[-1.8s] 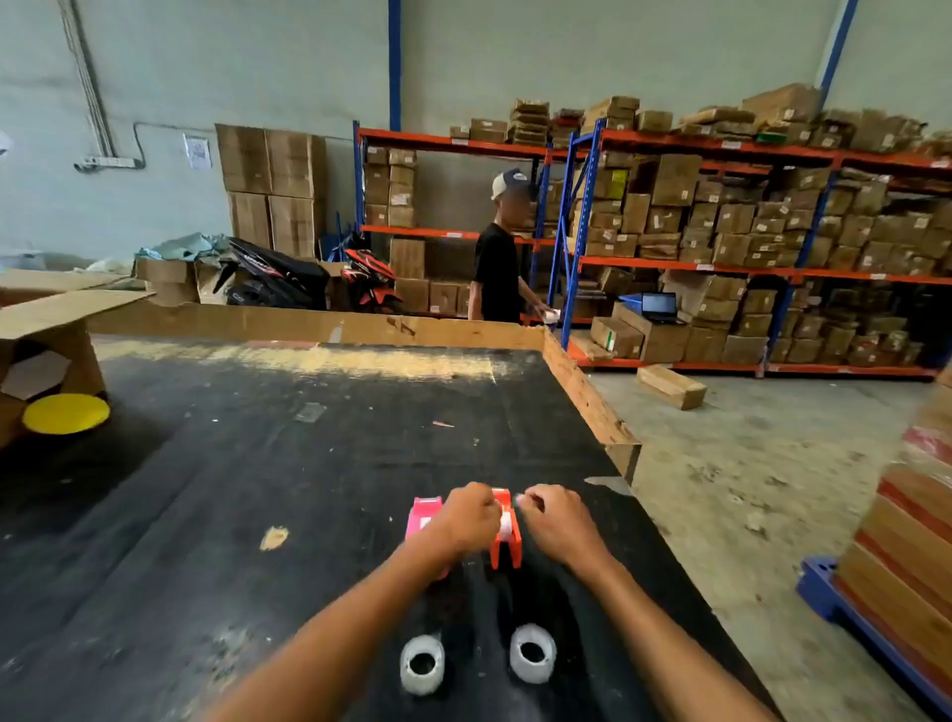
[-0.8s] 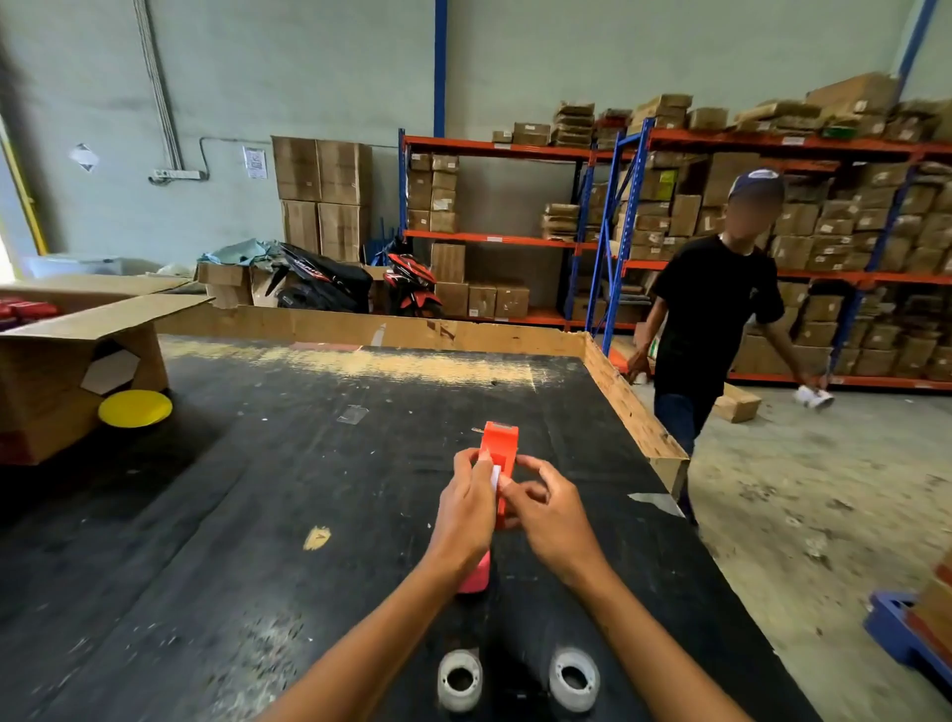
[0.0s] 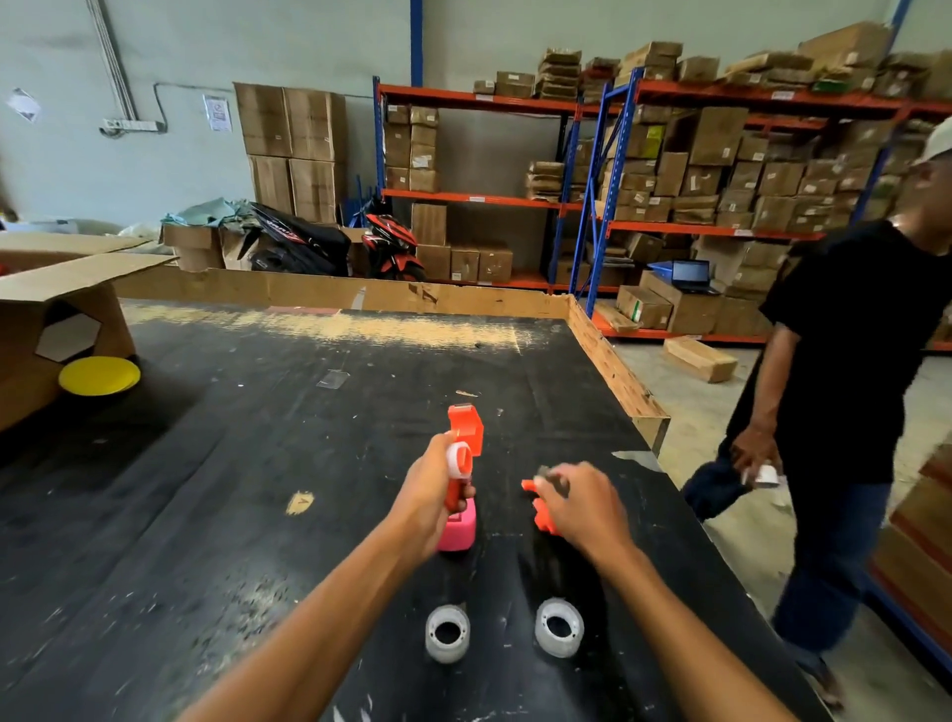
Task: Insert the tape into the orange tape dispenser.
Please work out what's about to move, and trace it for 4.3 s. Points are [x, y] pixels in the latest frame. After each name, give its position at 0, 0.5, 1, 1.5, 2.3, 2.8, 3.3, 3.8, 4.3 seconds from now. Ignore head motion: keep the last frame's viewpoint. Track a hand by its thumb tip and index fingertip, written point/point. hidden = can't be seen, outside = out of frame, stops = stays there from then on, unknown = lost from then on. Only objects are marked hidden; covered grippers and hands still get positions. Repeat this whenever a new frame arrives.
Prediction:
orange tape dispenser body: [463, 450] [502, 468] [524, 512] [469, 518] [430, 505] [422, 491] [452, 483] [456, 483] [461, 477]
orange dispenser side cover: [541, 505] [548, 526] [548, 526] [548, 526] [548, 526] [522, 502] [479, 484] [482, 491] [475, 485]
empty white tape core: [458, 460] [556, 500] [590, 562] [635, 644] stops
clear tape roll: [559, 627] [559, 627] [557, 628] [507, 523] [441, 513] [437, 501] [465, 493] stops
left hand: [459, 441]/[469, 458] [501, 452]/[517, 471] [528, 503]/[541, 512] [472, 506]/[487, 517] [428, 493]/[459, 504] [422, 487]/[442, 493] [448, 475]/[471, 485] [447, 482]/[473, 484] [454, 475]/[482, 481]
right hand: [531, 478]/[540, 490] [543, 515]/[548, 504] [561, 628]/[576, 568] [513, 548]/[517, 479] [521, 463]/[519, 465] [512, 506]/[526, 479] [478, 486]/[477, 453] [478, 497]/[486, 456] [482, 487]/[484, 454]

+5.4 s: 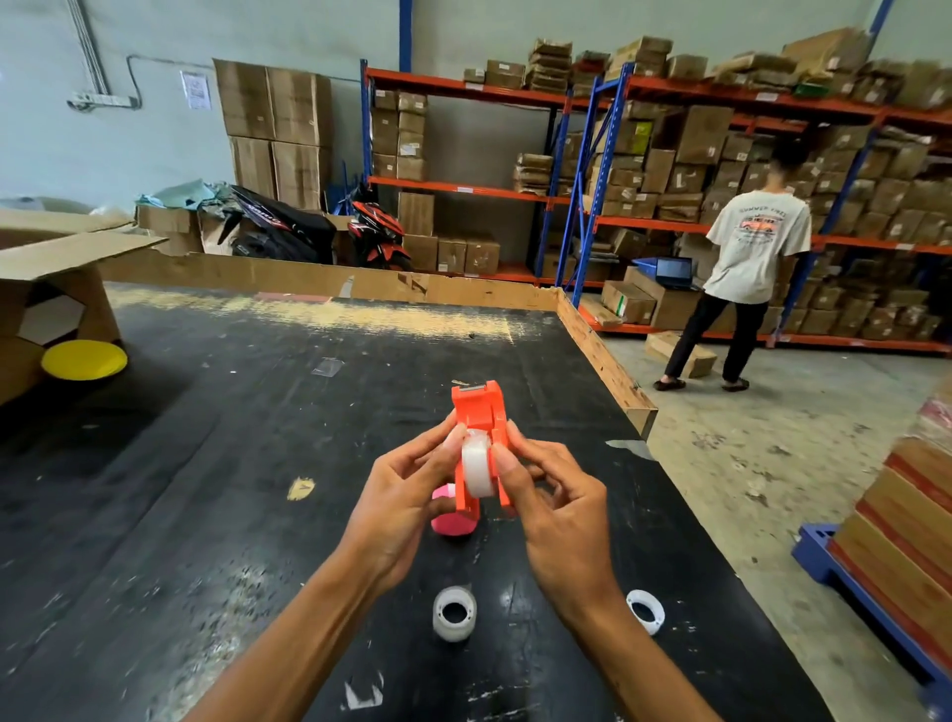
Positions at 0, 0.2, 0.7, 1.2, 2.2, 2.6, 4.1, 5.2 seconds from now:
orange tape dispenser body: [473, 444] [485, 447] [484, 432] [500, 438] [498, 435] [496, 426] [485, 443] [488, 452]
orange dispenser side cover: [501, 444] [511, 446] [510, 431] [525, 442] [531, 438] [523, 429] [509, 455] [509, 460]
clear tape roll: [478, 463] [491, 462] [486, 450] [501, 461] [502, 460] [497, 448] [479, 467] [481, 474]
left hand: [467, 442]/[479, 421] [479, 436]/[490, 418] [476, 429]/[487, 402] [490, 437]/[488, 378] [488, 443]/[476, 376] [481, 420]/[480, 360] [473, 427]/[480, 377] [475, 432]/[493, 379]
right hand: [499, 456]/[496, 426] [518, 441]/[504, 439] [506, 429]/[504, 398] [516, 419]/[526, 371] [516, 415]/[525, 370] [509, 399]/[507, 360] [505, 415]/[502, 396] [513, 424]/[509, 397]

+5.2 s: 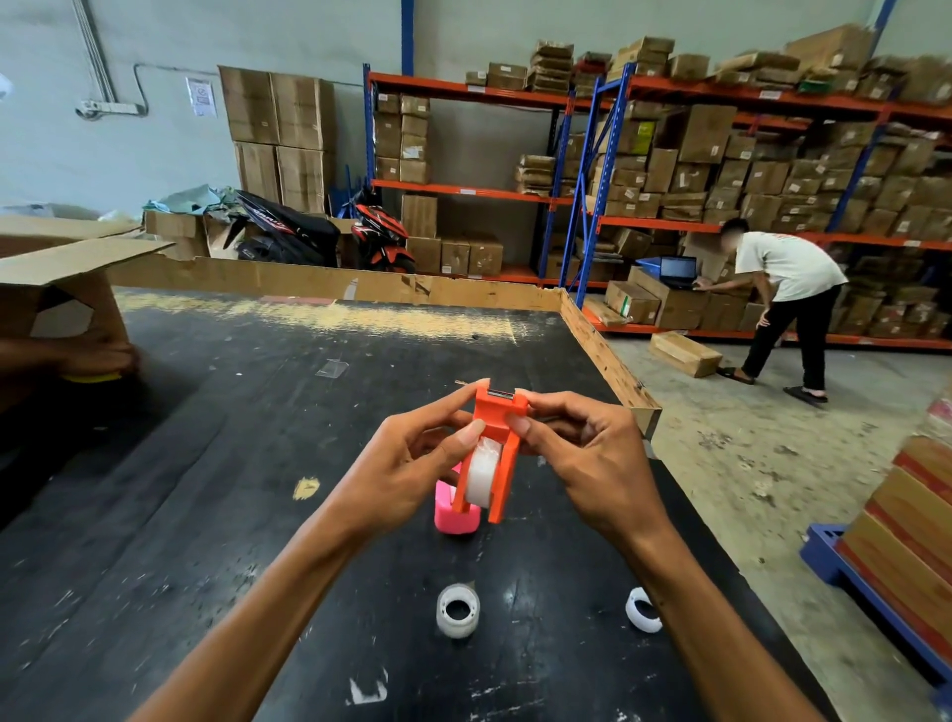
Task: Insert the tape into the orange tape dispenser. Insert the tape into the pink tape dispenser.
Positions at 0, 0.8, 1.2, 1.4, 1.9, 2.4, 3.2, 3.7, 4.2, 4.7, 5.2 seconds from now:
orange tape dispenser body: [489, 450] [483, 441] [461, 443] [459, 447] [473, 454] [508, 468] [514, 505] [510, 499] [539, 468] [550, 470] [550, 476]
orange dispenser side cover: [507, 456] [503, 446] [480, 444] [477, 448] [492, 456] [528, 473] [531, 512] [527, 505] [553, 471] [563, 474] [562, 477]
clear tape roll: [482, 472] [474, 459] [460, 460] [458, 463] [475, 464] [513, 490] [512, 521] [511, 513] [539, 475] [545, 481] [546, 482]
left hand: [476, 430]/[494, 378] [466, 423]/[474, 379] [448, 425]/[452, 389] [446, 427]/[457, 392] [460, 433]/[460, 410] [499, 470]/[493, 416] [500, 493]/[510, 454] [500, 483]/[508, 447] [523, 452]/[529, 455] [529, 484]/[549, 489] [513, 468]/[522, 456]
right hand: [514, 422]/[509, 395] [498, 413]/[500, 368] [477, 445]/[472, 414] [476, 450]/[462, 428] [494, 444]/[476, 418] [505, 459]/[493, 460] [523, 427]/[525, 430] [532, 428]/[511, 442] [557, 459]/[538, 471] [560, 484]/[538, 483] [562, 461]/[547, 453]

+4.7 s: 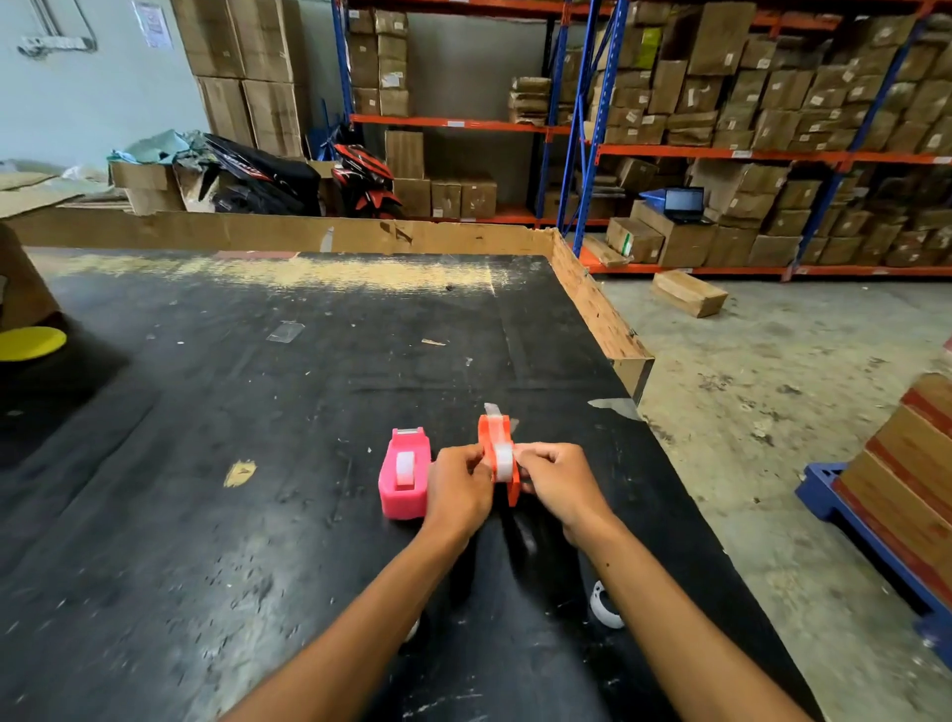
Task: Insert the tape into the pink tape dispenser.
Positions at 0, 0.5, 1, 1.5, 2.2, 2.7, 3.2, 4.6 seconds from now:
orange dispenser side cover: [513, 459] [505, 468] [471, 471] stops
clear tape roll: [412, 628] [412, 628] [412, 628] [412, 628] [412, 628] [412, 628] [412, 628] [387, 610]
empty white tape core: [405, 467] [405, 467] [405, 467] [403, 462] [428, 447] [424, 478] [444, 498] [490, 620]
small clear plastic spindle: hidden hidden hidden hidden hidden hidden [416, 517] [307, 558]
pink tape dispenser: [405, 475] [405, 475] [388, 477] [381, 471] [385, 481] [357, 491] stops
left hand: [488, 461]/[511, 465] [461, 449]/[472, 435] [423, 508]/[405, 480] [412, 509]/[392, 488] [393, 492]/[369, 451] [410, 480]/[419, 471] [417, 512]/[430, 501] [291, 572]/[309, 535]
right hand: [521, 461]/[495, 462] [520, 438]/[504, 428] [414, 478]/[404, 466] [408, 480]/[409, 480] [407, 474]/[415, 452] [399, 499]/[402, 440] [425, 526]/[435, 517] [353, 627]/[392, 580]

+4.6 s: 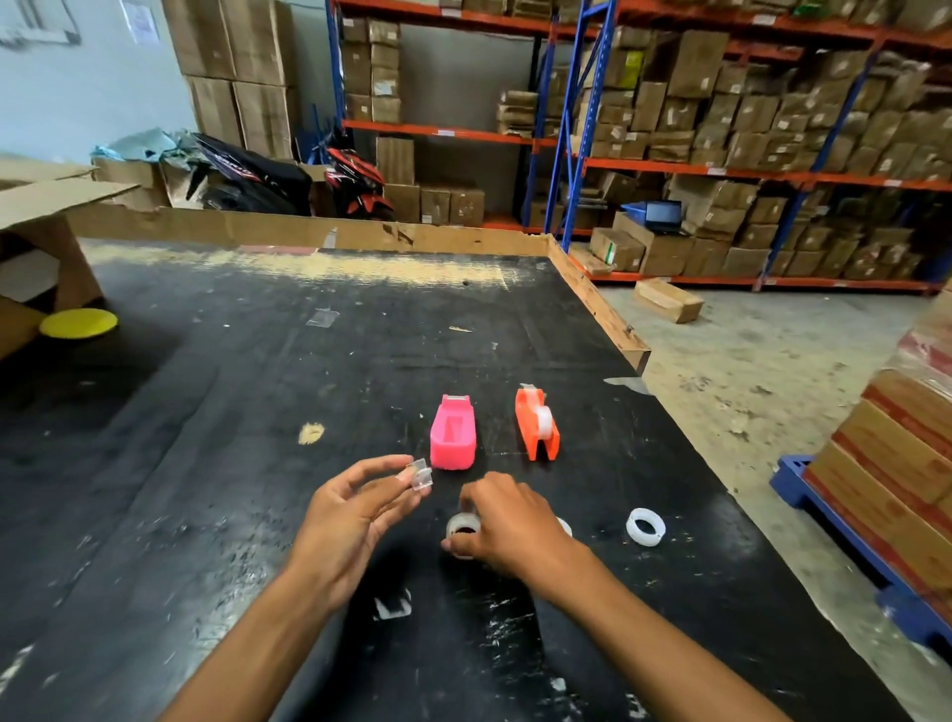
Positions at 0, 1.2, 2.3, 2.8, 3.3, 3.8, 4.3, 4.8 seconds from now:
clear tape roll: [464, 533] [464, 469] [478, 427] [455, 412] [454, 421] stops
small clear plastic spindle: [419, 475] [461, 469] hidden hidden hidden hidden hidden hidden
left hand: [414, 480]/[413, 461] [451, 475]/[454, 452] [438, 428]/[442, 405] [437, 428]/[446, 410] [432, 430]/[435, 412] [438, 429]/[446, 416] [452, 430]/[448, 419] [458, 431]/[450, 419]
right hand: [443, 540]/[467, 508] [461, 498]/[457, 447] [465, 449]/[472, 408] [450, 430]/[449, 390] [452, 436]/[454, 410] [460, 437]/[458, 423] [463, 409]/[455, 405] [458, 393]/[457, 390]

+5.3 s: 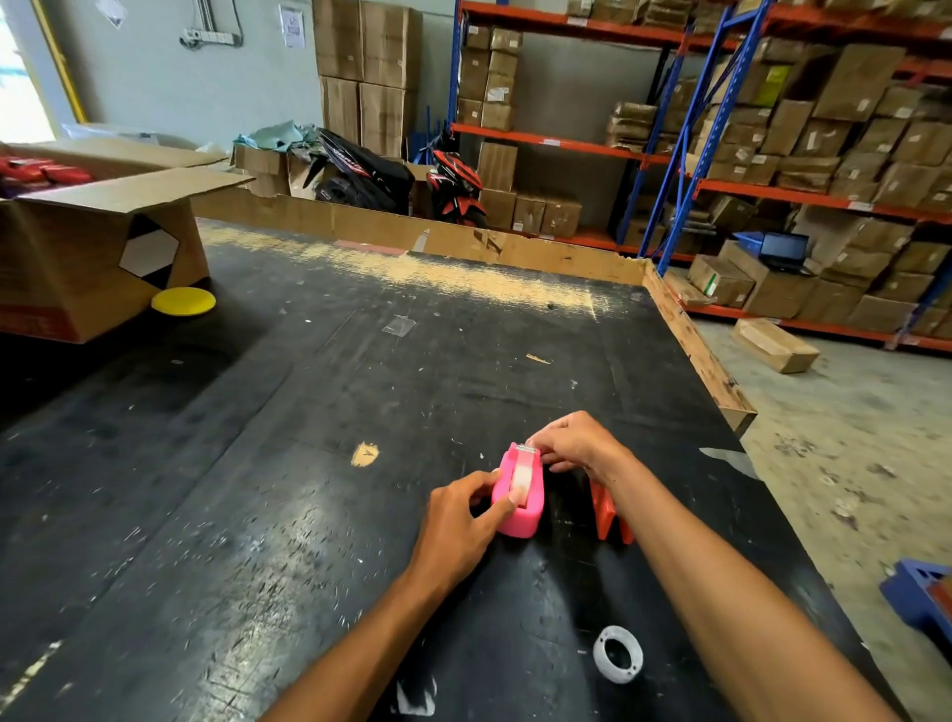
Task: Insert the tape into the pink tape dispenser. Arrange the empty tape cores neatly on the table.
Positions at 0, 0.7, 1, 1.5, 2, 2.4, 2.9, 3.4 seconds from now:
empty white tape core: [738, 673] [738, 673] [738, 673] [738, 673] [738, 673] [746, 678] [475, 532] [456, 492]
empty white tape core: [617, 654] [617, 654] [617, 654] [617, 654] [617, 654] [615, 651] [403, 512] [398, 479]
pink tape dispenser: [519, 493] [519, 492] [525, 489] [533, 482] stops
left hand: [520, 490]/[512, 473] [518, 488]/[512, 470] [527, 512]/[518, 466] [537, 495]/[532, 467] [639, 599]/[628, 552] [635, 683]/[629, 642] [418, 525]/[418, 507] [412, 491]/[407, 472]
right hand: [533, 450]/[527, 452] [544, 435]/[549, 457] [547, 457]/[546, 476] [559, 464]/[568, 468] [687, 575]/[683, 556] [719, 684]/[724, 651] [465, 541]/[472, 515] [452, 494]/[461, 478]

